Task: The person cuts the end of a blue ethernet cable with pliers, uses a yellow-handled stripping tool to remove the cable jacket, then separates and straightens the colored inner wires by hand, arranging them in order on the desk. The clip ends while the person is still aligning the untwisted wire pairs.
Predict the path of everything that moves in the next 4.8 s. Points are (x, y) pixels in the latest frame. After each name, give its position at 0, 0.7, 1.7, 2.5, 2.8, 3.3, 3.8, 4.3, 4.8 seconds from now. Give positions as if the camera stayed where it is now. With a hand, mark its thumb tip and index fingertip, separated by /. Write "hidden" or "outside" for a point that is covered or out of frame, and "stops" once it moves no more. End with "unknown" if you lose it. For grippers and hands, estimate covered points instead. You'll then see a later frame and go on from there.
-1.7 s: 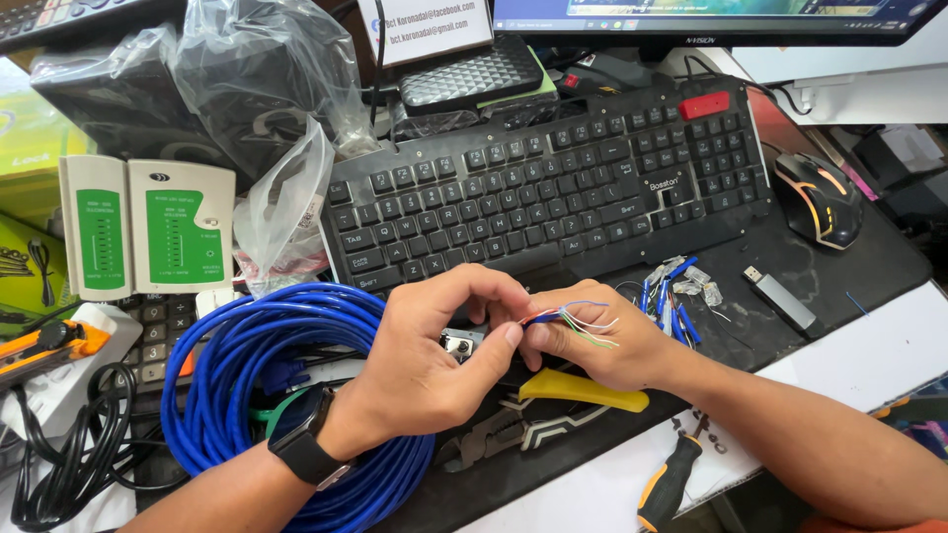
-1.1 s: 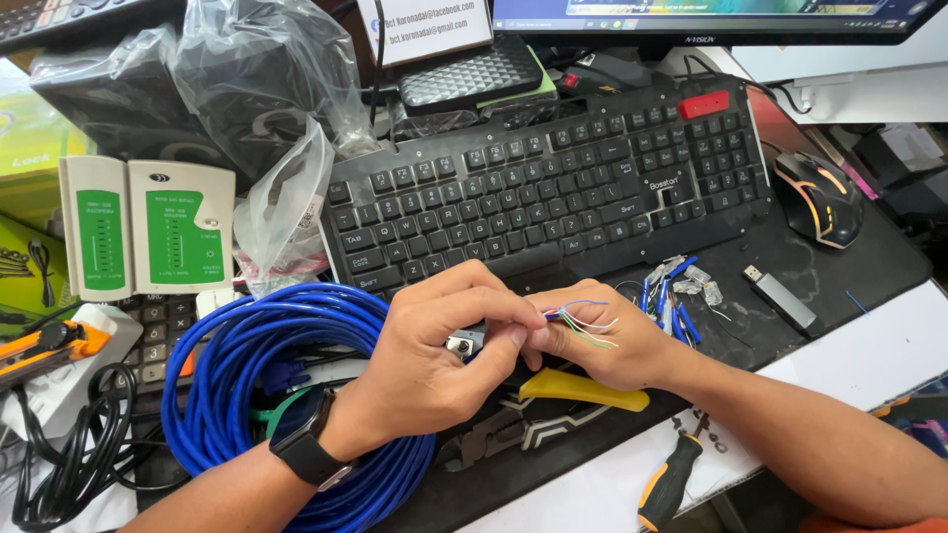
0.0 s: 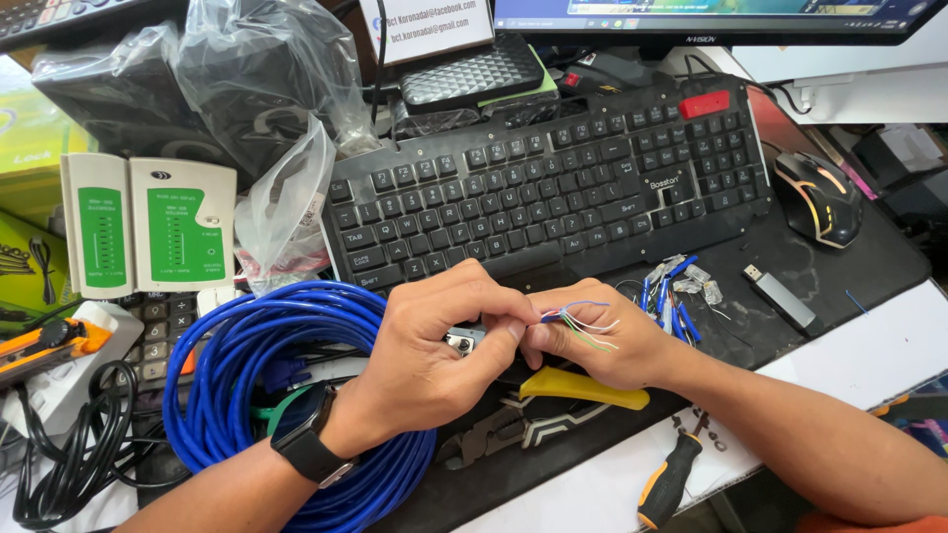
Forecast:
left hand: (512, 322)/(527, 320) (518, 323)/(529, 323) (518, 307)/(520, 299) (514, 333)/(528, 327) (513, 313)/(501, 302) (526, 325)/(521, 314) (512, 298)/(503, 296) (484, 267)/(484, 279) (515, 309)/(503, 276)
right hand: (530, 336)/(522, 350) (528, 336)/(516, 347) (526, 338)/(526, 348) (529, 318)/(506, 323) (527, 316)/(506, 329) (527, 325)/(502, 325) (524, 337)/(513, 342) (530, 328)/(507, 336) (529, 334)/(526, 344)

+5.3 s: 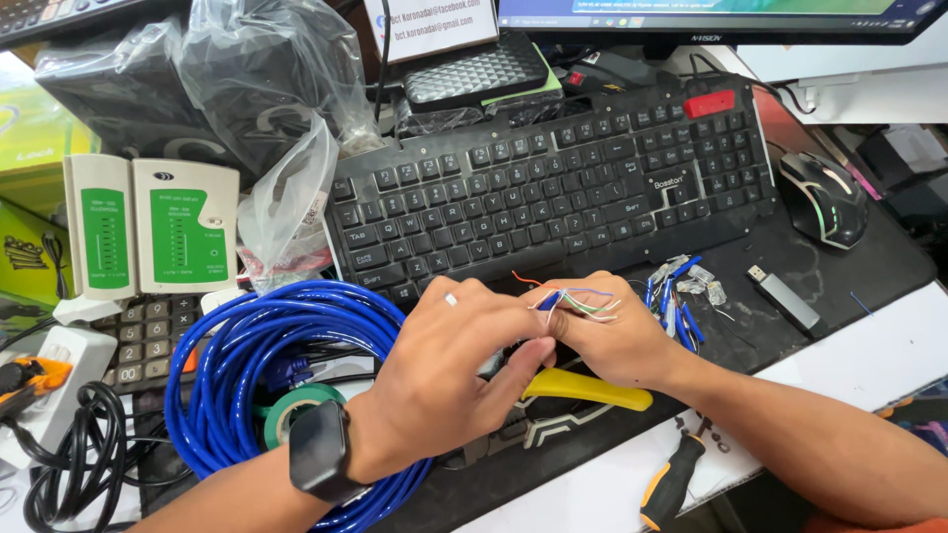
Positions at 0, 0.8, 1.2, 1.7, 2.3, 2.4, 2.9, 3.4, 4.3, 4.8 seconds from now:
left hand: (546, 345)/(540, 324) (541, 338)/(539, 323) (536, 331)/(540, 319) (541, 366)/(579, 342) (541, 339)/(544, 317) (532, 328)/(541, 308) (527, 320)/(526, 322) (536, 326)/(537, 319) (528, 352)/(558, 332) (540, 341)/(549, 316)

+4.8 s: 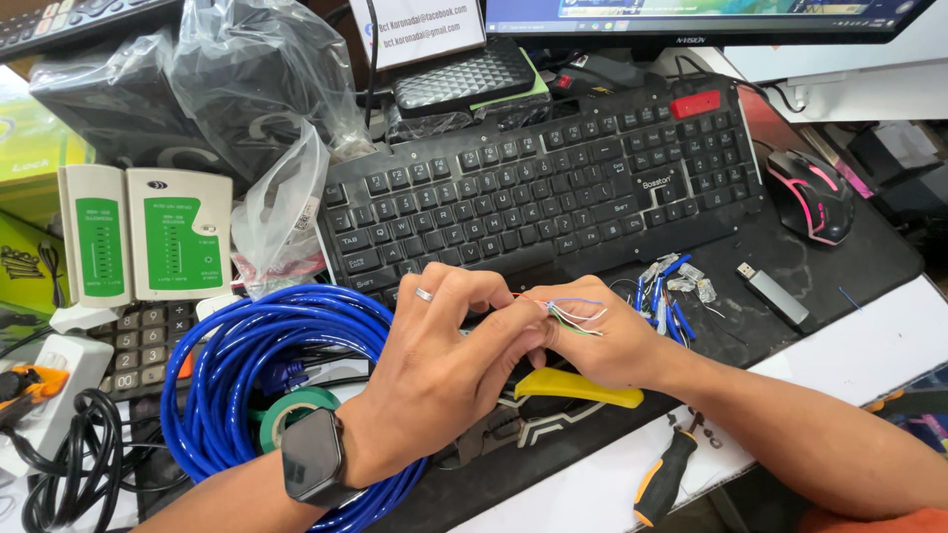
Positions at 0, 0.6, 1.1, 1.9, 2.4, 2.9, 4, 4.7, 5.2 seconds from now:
blue ethernet cable with stripped end: (545, 306) (534, 315) (531, 304) (549, 318) (549, 321) (547, 334) (518, 328) (539, 317) (536, 315)
left hand: (530, 341)/(538, 316) (503, 341)/(529, 327) (502, 364)/(524, 341) (495, 305)/(507, 298) (515, 336)/(523, 311) (526, 335)/(524, 324) (523, 293)/(530, 294) (533, 306)/(539, 286) (535, 310)/(546, 288)
right hand: (524, 329)/(515, 338) (521, 326)/(505, 332) (521, 315)/(501, 328) (530, 332)/(505, 324) (529, 332)/(510, 324) (520, 339)/(506, 329) (518, 345)/(508, 343) (531, 321)/(536, 332) (528, 316)/(516, 319)

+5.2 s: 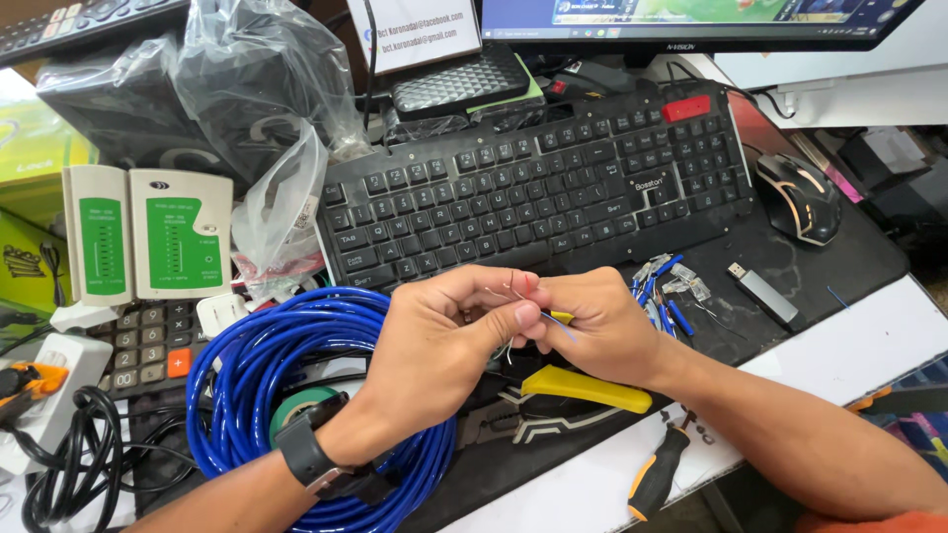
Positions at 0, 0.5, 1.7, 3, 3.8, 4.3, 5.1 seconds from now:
blue ethernet cable with stripped end: (530, 314) (539, 307) (552, 288) (552, 284) (559, 295) stops
left hand: (529, 308)/(540, 286) (540, 309)/(525, 242) (561, 299)/(534, 255) (550, 292)/(546, 281) (555, 298)/(558, 287) (558, 296)/(556, 292) (553, 305)/(556, 296)
right hand: (523, 315)/(511, 318) (522, 314)/(529, 317) (572, 261)/(558, 259) (566, 285)/(545, 275) (573, 283)/(563, 271) (570, 300)/(558, 284) (575, 307)/(574, 289)

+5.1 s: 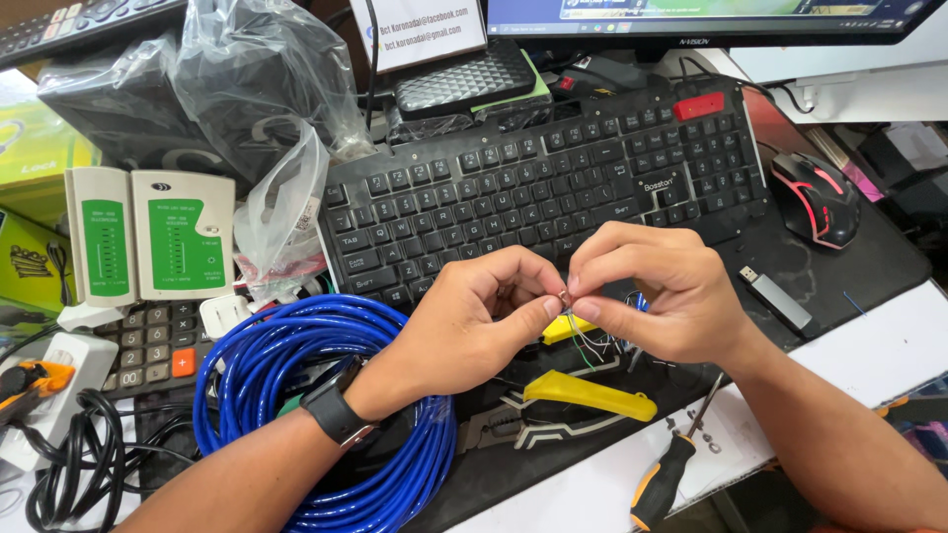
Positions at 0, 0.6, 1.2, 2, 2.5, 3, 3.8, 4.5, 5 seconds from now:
blue ethernet cable with stripped end: (563, 302) (561, 290) (555, 296) (548, 290) (552, 286) (560, 293) (554, 308) (548, 298) (544, 300)
left hand: (556, 308)/(560, 298) (555, 290)/(560, 284) (555, 295)/(556, 283) (542, 278)/(546, 281) (546, 280)/(548, 272) (555, 293)/(553, 285) (561, 322)/(553, 304) (559, 309)/(551, 295) (553, 315)/(553, 292)
right hand: (579, 310)/(578, 291) (571, 295)/(576, 272) (566, 298)/(567, 279) (584, 321)/(586, 319) (585, 269)/(584, 277) (590, 274)/(583, 253) (577, 298)/(578, 293) (590, 287)/(592, 295) (547, 317)/(552, 276)

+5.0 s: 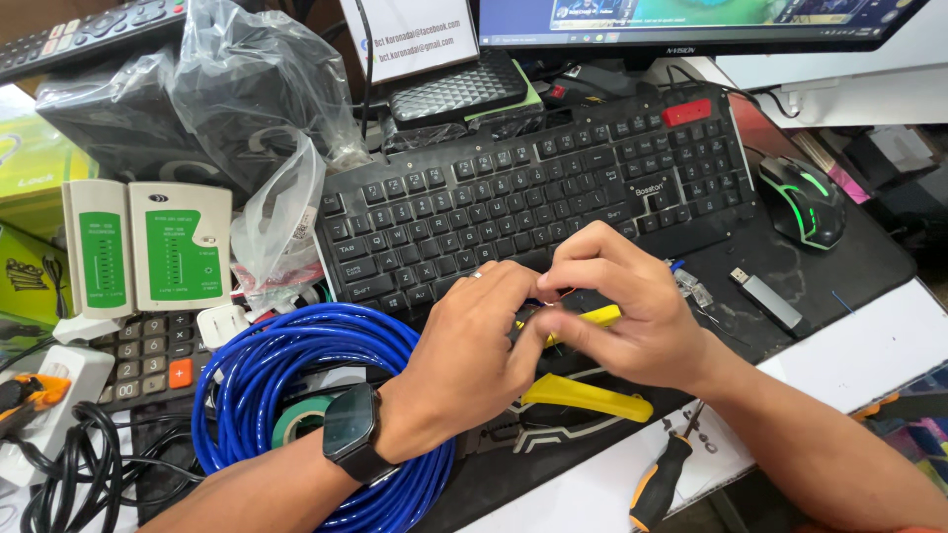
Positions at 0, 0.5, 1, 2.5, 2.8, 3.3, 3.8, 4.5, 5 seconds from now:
blue ethernet cable with stripped end: (539, 303) (545, 298) (548, 300) (531, 276) (536, 277) stops
left hand: (549, 319)/(547, 296) (551, 300)/(550, 289) (551, 302)/(547, 300) (525, 268)/(531, 274) (532, 273)/(532, 279) (525, 274)/(528, 280) (528, 279)/(533, 287) (525, 273)/(528, 279) (532, 278)/(531, 285)
right hand: (542, 321)/(547, 280) (584, 264)/(577, 273) (570, 284)/(568, 285) (576, 289)/(577, 270) (574, 284)/(576, 271) (593, 294)/(591, 273) (585, 279)/(582, 292) (584, 288)/(577, 295) (579, 283)/(578, 277)

